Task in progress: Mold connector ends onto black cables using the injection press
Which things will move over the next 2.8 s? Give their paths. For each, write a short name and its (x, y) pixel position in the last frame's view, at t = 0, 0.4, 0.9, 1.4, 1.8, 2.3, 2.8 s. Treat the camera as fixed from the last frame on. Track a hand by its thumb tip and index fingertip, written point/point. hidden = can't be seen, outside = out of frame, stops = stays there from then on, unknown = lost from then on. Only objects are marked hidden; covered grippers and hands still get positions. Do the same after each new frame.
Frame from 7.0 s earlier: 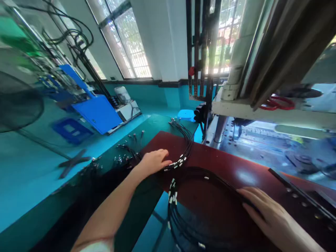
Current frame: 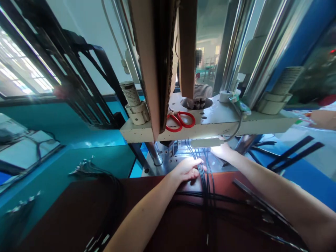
left hand: (202, 159)/(203, 162) (191, 149)/(191, 150) (205, 154)/(205, 141) (203, 150)/(204, 141) (199, 145)/(198, 140) (196, 154)/(195, 144) (193, 148)/(191, 138)

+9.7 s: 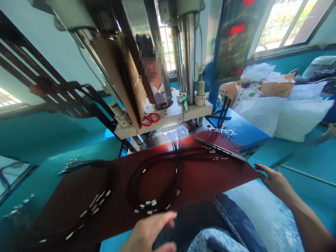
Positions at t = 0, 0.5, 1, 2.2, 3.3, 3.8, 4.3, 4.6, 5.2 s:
looped black cable bunch: (155, 159) (153, 160) (148, 164) (159, 160) (158, 160) (153, 161) (152, 161) stops
left hand: (181, 229)/(183, 203) (203, 159)/(197, 152) (206, 149)/(203, 154) (223, 138)/(227, 137) (219, 144)/(218, 140) (220, 154)/(219, 158) (221, 154)/(217, 160) (220, 156)/(215, 163) (220, 160)/(214, 167)
right hand: (255, 171)/(250, 166) (235, 158)/(230, 152) (226, 135)/(218, 129) (225, 131)/(220, 125) (217, 158)/(216, 156) (220, 160)/(219, 163) (235, 164)/(230, 159) (228, 163)/(223, 157) (222, 154)/(218, 148)

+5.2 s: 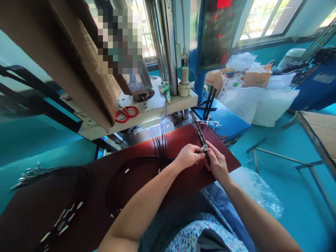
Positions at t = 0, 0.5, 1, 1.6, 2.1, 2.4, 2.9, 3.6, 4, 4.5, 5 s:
left hand: (206, 154)/(200, 161) (205, 143)/(203, 146) (208, 150)/(202, 152) (204, 140)/(201, 145) (207, 146)/(203, 148) (205, 147)/(203, 147) (204, 138)/(200, 144) (200, 139)/(196, 144) (191, 137)/(186, 134) (196, 137)/(193, 141) (197, 136)/(194, 138)
right hand: (208, 148)/(203, 141) (212, 147)/(208, 139) (213, 148)/(209, 140) (212, 147)/(210, 139) (213, 148)/(210, 139) (211, 148)/(209, 139) (211, 148)/(209, 139) (206, 148)/(203, 141) stops

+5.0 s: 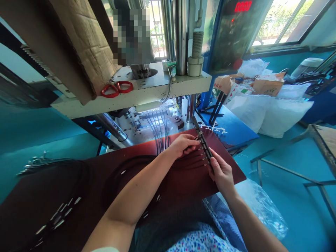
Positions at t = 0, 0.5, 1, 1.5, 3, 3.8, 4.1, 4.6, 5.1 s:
looped black cable bunch: (163, 144) (163, 144) (163, 144) (163, 144) (163, 144) (163, 144) (150, 148) (150, 142) (151, 142)
slotted metal fixture bar: (204, 146) (201, 147) (203, 145) (204, 145) (202, 144) (191, 147) (192, 148) (192, 152) (193, 155)
left hand: (201, 142)/(197, 144) (201, 141)/(195, 143) (191, 129)/(190, 135) (198, 137)/(196, 141) (193, 136)/(191, 138) (179, 132)/(180, 129) (160, 129)/(155, 125) (162, 132)/(163, 128) (161, 132)/(162, 128)
right hand: (210, 157)/(208, 149) (207, 157)/(205, 149) (211, 156)/(209, 149) (211, 156)/(208, 149) (211, 157)/(209, 150) (199, 159)/(199, 153) (202, 160)/(205, 160) unknown

